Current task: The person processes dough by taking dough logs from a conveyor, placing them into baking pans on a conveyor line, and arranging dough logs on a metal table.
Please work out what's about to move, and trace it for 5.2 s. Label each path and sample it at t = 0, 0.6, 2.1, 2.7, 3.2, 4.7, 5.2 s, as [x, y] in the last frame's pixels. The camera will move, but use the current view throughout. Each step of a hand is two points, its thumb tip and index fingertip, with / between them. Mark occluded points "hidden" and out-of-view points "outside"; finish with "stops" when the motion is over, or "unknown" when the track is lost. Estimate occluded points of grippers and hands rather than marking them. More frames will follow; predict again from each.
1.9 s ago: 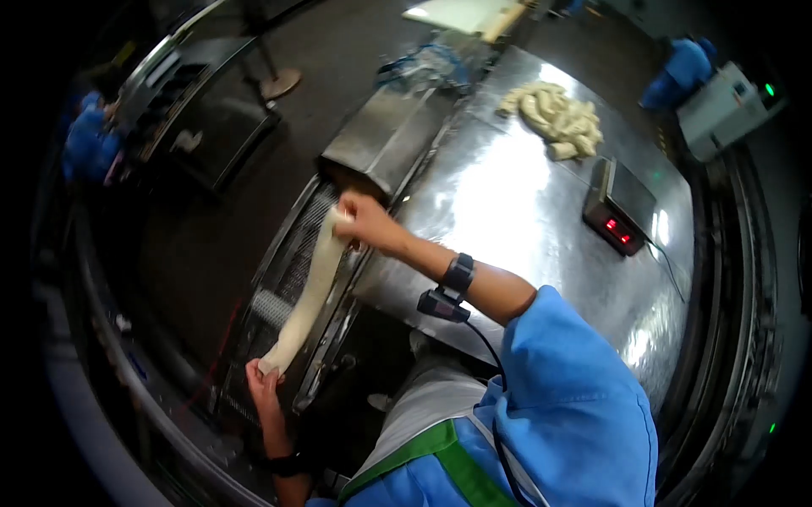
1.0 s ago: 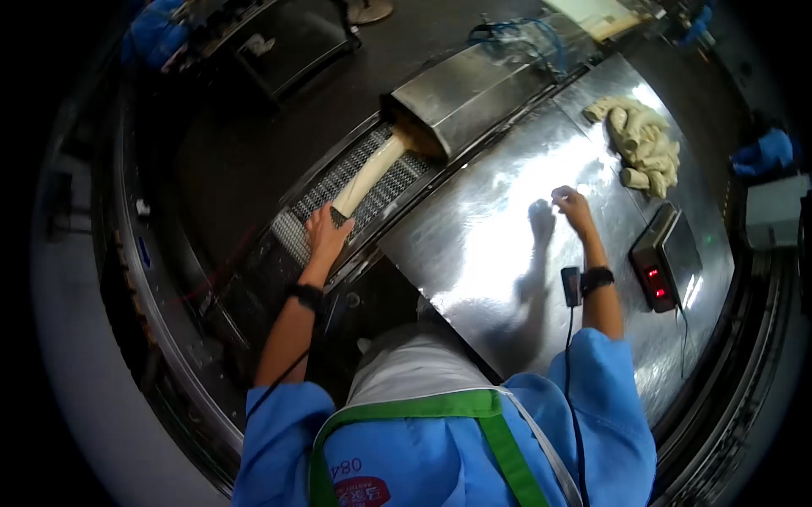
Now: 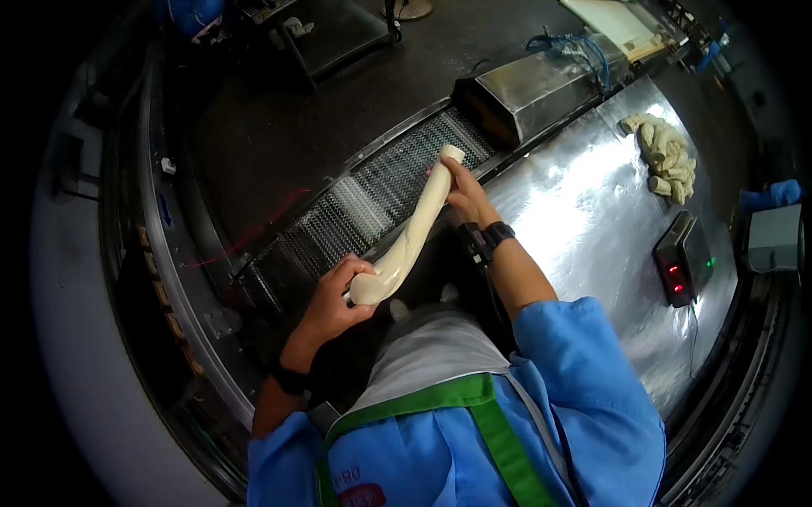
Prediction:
pale dough log: [417, 232] [533, 269] [714, 281] [705, 261] [604, 229] [590, 222] [624, 228]
pale dough log: hidden [566, 171] [433, 153] [429, 184] [440, 242] [609, 269] [609, 269]
left hand: [371, 302]/[370, 275] [541, 266]/[552, 236] [403, 188]/[399, 164] [393, 220]/[387, 213] [436, 252]/[418, 227] [540, 293]/[569, 277] [565, 241]/[567, 247]
right hand: [443, 155]/[434, 158] [529, 312]/[524, 285] [727, 292]/[729, 294] [694, 262]/[699, 259] [559, 240]/[569, 207] [578, 281]/[584, 273] [610, 252]/[600, 237]

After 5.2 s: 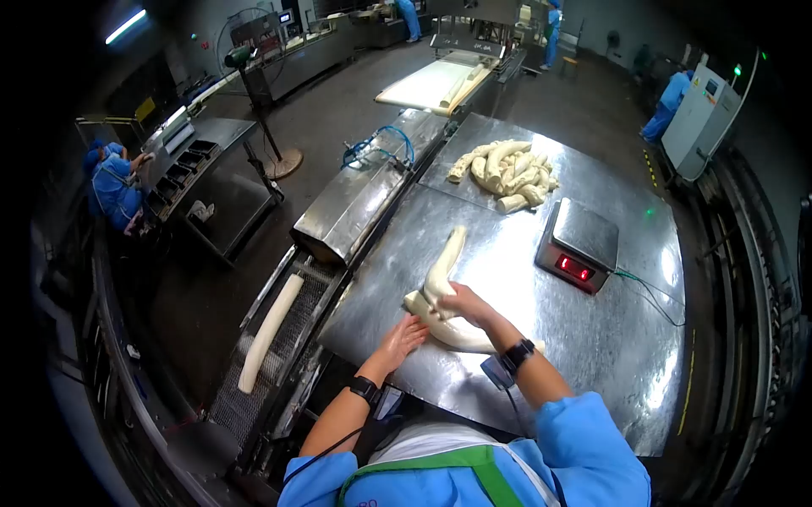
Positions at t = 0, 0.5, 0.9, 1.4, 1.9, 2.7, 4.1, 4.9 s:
pale dough log: [439, 273] [460, 324] [451, 325] [438, 318] [434, 302] stops
pale dough log: [269, 331] [269, 331] [269, 331] [225, 395] [197, 403] [429, 329] [422, 311] [422, 311]
pale dough log: hidden [301, 285] [301, 285] [301, 285] [301, 285] [301, 285] [338, 385] [410, 332]
pale dough log: hidden hidden hidden hidden hidden [319, 260] [319, 260] [266, 309]
left hand: [405, 315]/[421, 318] [398, 270]/[400, 276] [368, 284]/[373, 289] [235, 419]/[221, 406] [241, 411]/[238, 387] [364, 321]/[365, 304] [238, 391]/[246, 363] [266, 337]/[250, 314]
right hand: [441, 300]/[433, 293] [538, 375]/[534, 364] [545, 346]/[543, 333] [437, 324]/[431, 290] [276, 409]/[253, 367] [498, 348]/[493, 325] [366, 370]/[367, 349] [482, 364]/[479, 342]

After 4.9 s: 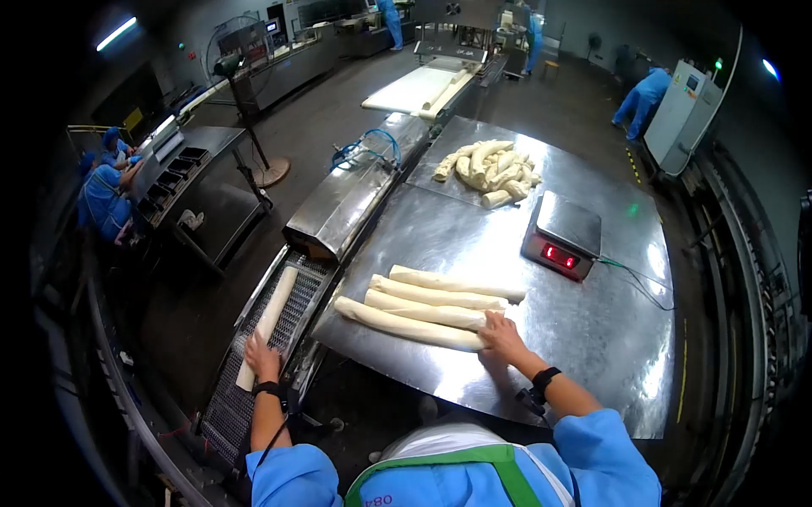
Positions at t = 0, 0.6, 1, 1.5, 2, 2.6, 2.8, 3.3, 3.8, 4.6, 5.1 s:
pale dough log: [428, 312] [428, 312] [428, 312] [428, 312] [253, 376] [120, 446] [167, 478] stops
pale dough log: [410, 328] [409, 325] [416, 308] [416, 308] [271, 381] [128, 467] [176, 502] stops
pale dough log: [268, 323] [250, 355] [219, 394] hidden [170, 506] outside stops
pale dough log: hidden [312, 267] [312, 267] [312, 267] [312, 267] [312, 267] [294, 286] [259, 328] [138, 403] [150, 458] [150, 458]
pale dough log: hidden hidden hidden hidden hidden hidden hidden [253, 308] [246, 317] [236, 331] [126, 373]
left hand: [271, 350]/[252, 330] [253, 401]/[245, 392] [213, 404]/[217, 387] unknown
right hand: [484, 351]/[478, 332] [476, 353]/[472, 331] [478, 342]/[476, 320] [470, 332]/[472, 325] [242, 376]/[254, 360] [126, 477]/[123, 466] [149, 463]/[139, 453] [240, 349]/[229, 340] [120, 436]/[124, 432] [247, 354]/[233, 350] [107, 332]/[105, 322]

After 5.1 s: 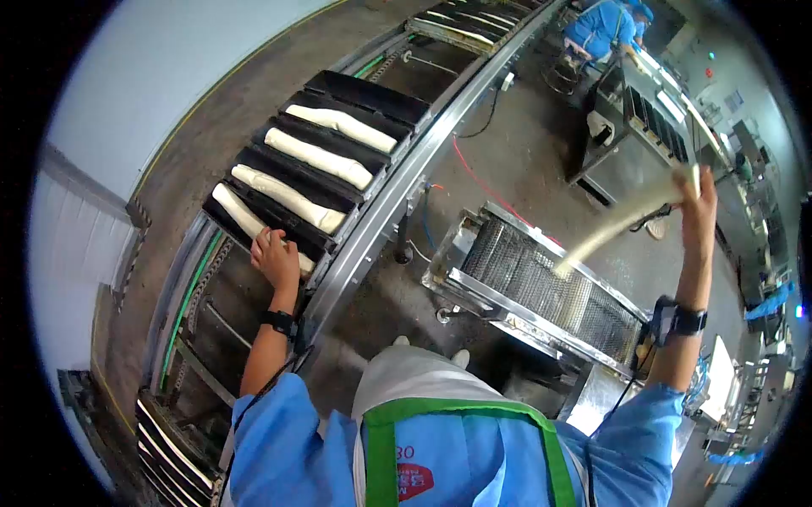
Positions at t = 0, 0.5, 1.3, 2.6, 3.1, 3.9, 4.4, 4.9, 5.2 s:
pale dough log: [619, 442] [619, 442] [619, 442] [619, 442] [619, 442] [607, 398] [623, 399] [667, 381] [667, 381]
pale dough log: [255, 227] [253, 199] [263, 174] [517, 56] hidden hidden hidden hidden hidden
pale dough log: [340, 124] [340, 124] [340, 112] [551, 45] hidden hidden hidden hidden hidden
pale dough log: [634, 210] [368, 100] [368, 100] [368, 100] hidden hidden hidden hidden hidden
pale dough log: hidden hidden hidden [625, 230] [660, 330] [634, 388] [622, 388] [636, 374] [636, 376]
left hand: [287, 244]/[281, 237] [276, 239]/[273, 230] [272, 233]/[267, 226] [535, 151]/[534, 148] [622, 244]/[625, 239] [649, 349]/[659, 349] [648, 353]/[650, 354] [657, 311]/[661, 313] [646, 318]/[657, 323]
right hand: [680, 178]/[681, 166] [435, 103]/[451, 86] [390, 160]/[383, 153] [582, 206]/[585, 194] [669, 376]/[670, 376] [622, 440]/[625, 444] [618, 440]/[621, 443] [629, 437]/[628, 433] [617, 426]/[625, 431]

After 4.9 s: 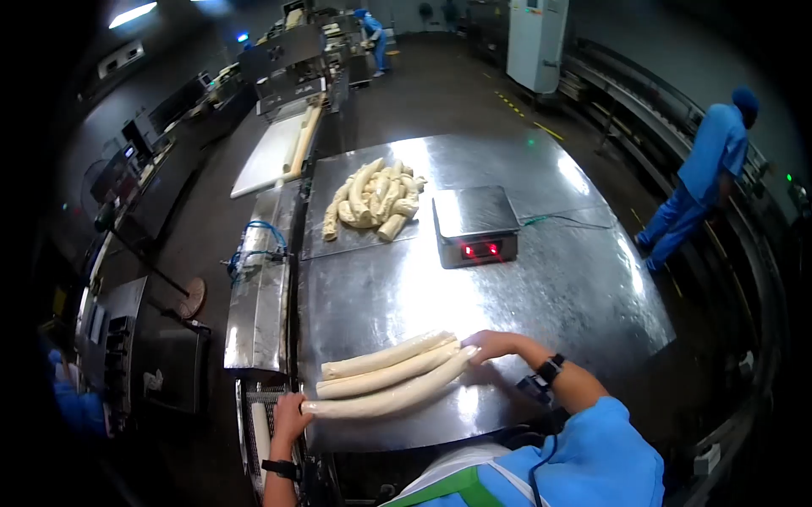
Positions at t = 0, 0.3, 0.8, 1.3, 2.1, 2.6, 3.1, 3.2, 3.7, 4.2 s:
pale dough log: [393, 399] [394, 392] [366, 380] [360, 375] stops
pale dough log: [261, 437] [261, 437] [261, 437] outside outside [352, 394] [376, 388] [373, 386] [359, 372] [359, 372]
pale dough log: hidden [261, 403] [261, 403] [261, 403] [261, 403] [261, 403] [274, 493] [274, 493] [289, 460] [383, 383]
left hand: [309, 414]/[305, 403] [330, 429]/[323, 411] [337, 410]/[329, 393] outside outside [301, 461]/[285, 456] outside/[258, 502] outside [265, 468]/[271, 463] [301, 440]/[290, 432]
right hand: [471, 366]/[460, 353] [459, 374]/[457, 352] [413, 376]/[398, 347] [422, 354]/[397, 336] [418, 357]/[396, 330] [409, 386]/[393, 365] [364, 413]/[347, 414] [353, 401]/[340, 402] [338, 393]/[331, 382] [454, 393]/[457, 376]

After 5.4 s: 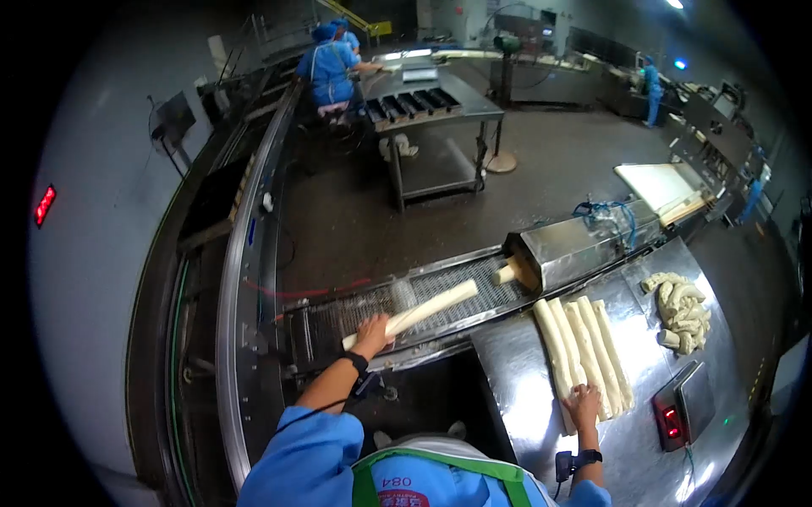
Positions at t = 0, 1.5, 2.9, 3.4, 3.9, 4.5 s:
pale dough log: [570, 355] [570, 355] [559, 348] [413, 282] [155, 302] [176, 352]
pale dough log: [556, 359] [565, 351] [545, 353] [411, 320] [151, 317] [177, 380]
pale dough log: [412, 316] [191, 288] [166, 366] [166, 366] [160, 423] [168, 440]
pale dough log: [506, 273] [506, 273] [310, 281] [159, 369] [147, 405] [147, 405]
pale dough log: hidden hidden [402, 313] hidden hidden [440, 293]
left hand: [392, 338]/[385, 320] [192, 269]/[195, 264] [262, 280]/[276, 276] [178, 359]/[185, 357] [181, 422]/[177, 421] [188, 437]/[183, 442]
right hand: [565, 401]/[577, 389] [567, 403]/[580, 387] [559, 400]/[562, 391] [451, 241]/[448, 243] [136, 327]/[140, 306] [395, 322]/[379, 314]

